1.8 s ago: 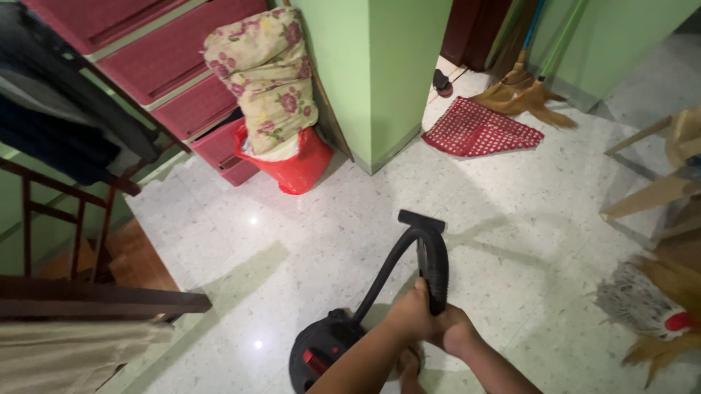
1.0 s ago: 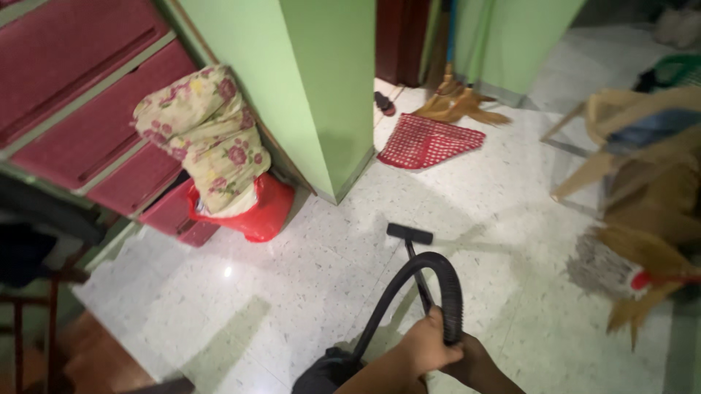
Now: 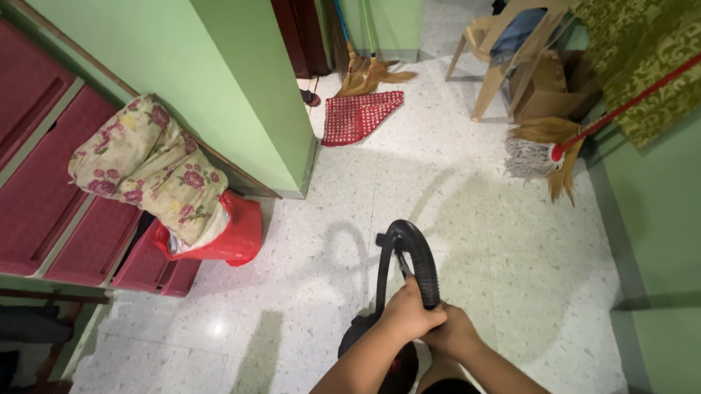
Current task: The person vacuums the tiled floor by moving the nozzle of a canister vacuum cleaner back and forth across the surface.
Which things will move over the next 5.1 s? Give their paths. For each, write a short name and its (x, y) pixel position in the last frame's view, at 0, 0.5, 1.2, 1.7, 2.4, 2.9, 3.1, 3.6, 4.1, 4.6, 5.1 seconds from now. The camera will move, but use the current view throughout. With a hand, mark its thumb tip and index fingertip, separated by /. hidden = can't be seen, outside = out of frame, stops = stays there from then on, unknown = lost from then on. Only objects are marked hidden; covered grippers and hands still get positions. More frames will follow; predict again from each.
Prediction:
black canister vacuum cleaner with hose and nozzle: (424, 266) (439, 188) (446, 181) (466, 230) (479, 231) (495, 181) (494, 183) (499, 214) (501, 267) (515, 219) (525, 190)
left hand: (444, 309)/(419, 286) (455, 213)/(433, 200) (467, 206)/(445, 196) (482, 267)/(462, 246) (492, 267)/(471, 250) (513, 208)/(491, 198) (516, 208)/(495, 195) (517, 249)/(494, 231) (515, 313)/(495, 289) (529, 251)/(510, 235) (544, 217)/(529, 206)
right hand: (416, 332)/(423, 312) (429, 239)/(433, 227) (456, 217)/(445, 217) (453, 288)/(462, 275) (467, 291)/(475, 277) (488, 228)/(494, 221) (491, 228)/(496, 219) (502, 270)/(501, 256) (501, 344)/(502, 328) (514, 272)/(515, 260) (522, 233)/(523, 219)

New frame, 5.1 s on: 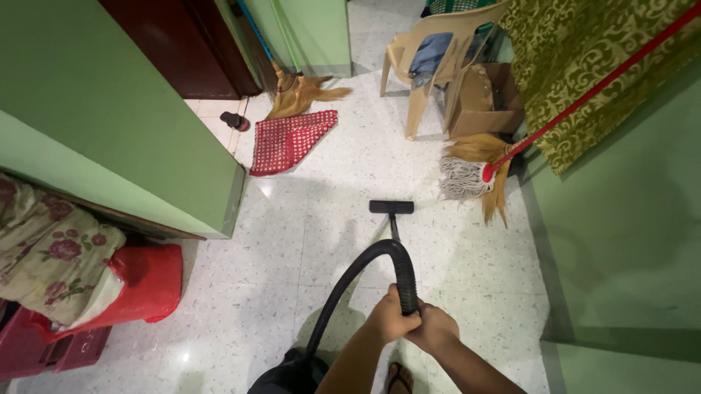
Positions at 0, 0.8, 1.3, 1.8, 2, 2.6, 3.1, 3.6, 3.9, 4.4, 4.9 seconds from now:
black canister vacuum cleaner with hose and nozzle: (404, 274) outside outside (475, 342) (481, 330) (506, 342) outside outside (446, 345) (477, 292) (510, 383)
left hand: (418, 316)/(407, 296) outside outside outside/(476, 366) (495, 385)/(478, 356) outside/(497, 372) outside outside outside/(443, 375) (491, 344)/(476, 315) outside
right hand: (400, 330)/(407, 305) outside outside outside/(470, 378) outside/(478, 368) outside/(491, 389) outside outside outside/(446, 392) (467, 353)/(467, 330) outside

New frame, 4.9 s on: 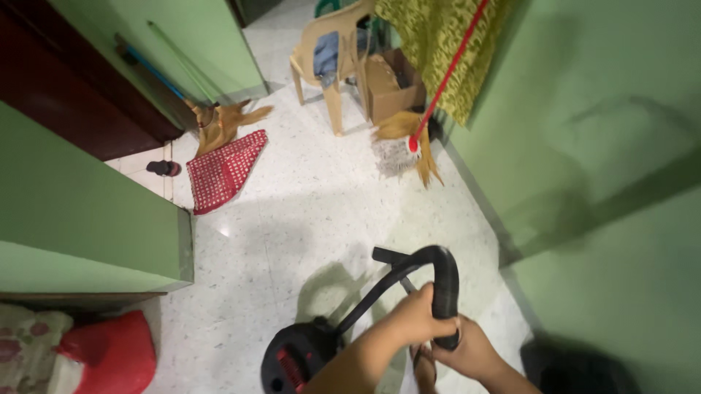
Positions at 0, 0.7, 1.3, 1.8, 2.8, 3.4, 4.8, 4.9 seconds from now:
black canister vacuum cleaner with hose and nozzle: (446, 285) (391, 281) (433, 203) (431, 201) (406, 223) (456, 188) (427, 201) (437, 199)
left hand: (457, 325)/(440, 300) (389, 321)/(391, 289) (442, 227)/(427, 220) (438, 230)/(421, 217) (398, 257)/(393, 237) (446, 211)/(441, 195) (416, 226)/(417, 206) (425, 222)/(426, 205)
right hand: (429, 349)/(430, 326) (379, 341)/(389, 316) (423, 241)/(429, 231) (418, 248)/(423, 237) (368, 266)/(385, 267) (421, 230)/(431, 231) (384, 234)/(399, 238) (394, 230)/(408, 236)

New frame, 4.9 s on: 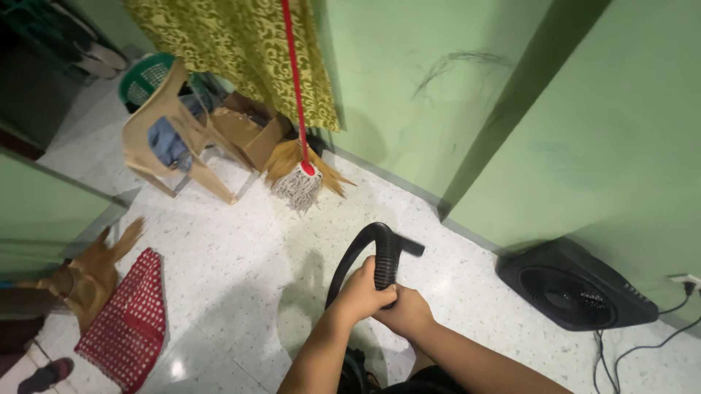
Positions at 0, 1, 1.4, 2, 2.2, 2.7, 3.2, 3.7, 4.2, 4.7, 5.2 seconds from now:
black canister vacuum cleaner with hose and nozzle: (386, 254) (399, 240) (374, 283) (398, 255) (401, 233) (392, 234) (366, 362) (375, 383) (377, 262) (369, 309) outside
left hand: (393, 290)/(381, 268) (412, 271)/(397, 252) (389, 317)/(376, 295) (414, 289)/(395, 270) (416, 261)/(397, 246) (411, 265)/(390, 252) outside outside (413, 292)/(381, 288) (410, 337)/(383, 339) outside
right hand: (370, 313)/(384, 303) (391, 297)/(399, 284) (370, 350)/(378, 332) (396, 315)/(397, 295) (402, 287)/(404, 270) (399, 295)/(399, 281) outside outside (408, 318)/(408, 308) (412, 364)/(412, 347) outside

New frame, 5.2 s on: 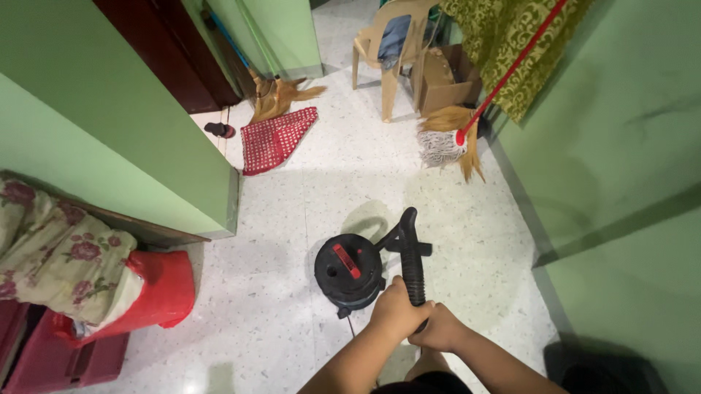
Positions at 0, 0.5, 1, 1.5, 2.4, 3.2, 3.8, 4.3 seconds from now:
black canister vacuum cleaner with hose and nozzle: (412, 260) (420, 241) (418, 194) (435, 200) (430, 263) (439, 218) (454, 268) (441, 210)
left hand: (433, 306)/(403, 290) (436, 281)/(409, 266) (441, 225)/(420, 213) (457, 236)/(438, 223) (443, 305)/(421, 281) (460, 260)/(438, 244) (469, 321)/(446, 302) (458, 246)/(440, 234)
right hand: (412, 338)/(415, 330) (416, 316)/(418, 312) (422, 256)/(420, 247) (434, 269)/(431, 255) (422, 335)/(424, 322) (439, 284)/(442, 272) (445, 348)/(452, 337) (437, 271)/(444, 261)

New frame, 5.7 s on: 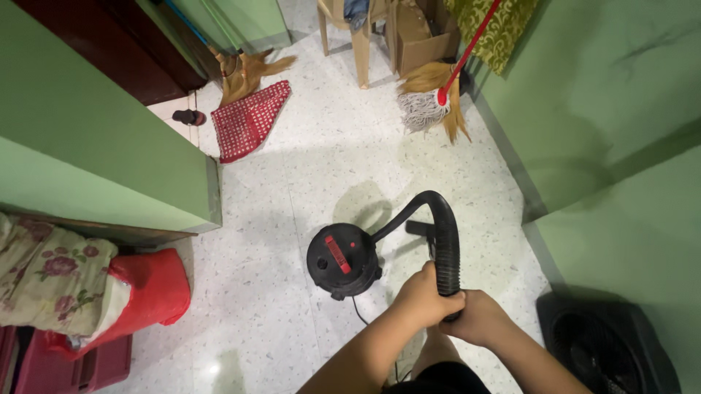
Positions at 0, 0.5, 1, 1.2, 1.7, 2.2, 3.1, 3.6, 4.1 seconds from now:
black canister vacuum cleaner with hose and nozzle: (447, 246) (471, 167) (476, 163) (482, 191) (469, 282) (484, 243) (504, 257) (502, 381) (529, 388)
left hand: (464, 298)/(439, 275) (488, 197)/(467, 187) (494, 197)/(473, 186) (499, 232)/(479, 216) (487, 342)/(461, 317) (502, 298)/(480, 277) (525, 321)/(500, 304) outside outside
right hand: (443, 328)/(447, 314) (465, 226)/(469, 218) (473, 221)/(477, 214) (474, 261)/(477, 251) (458, 368)/(463, 357) (472, 323)/(474, 310) (488, 340)/(488, 318) outside outside

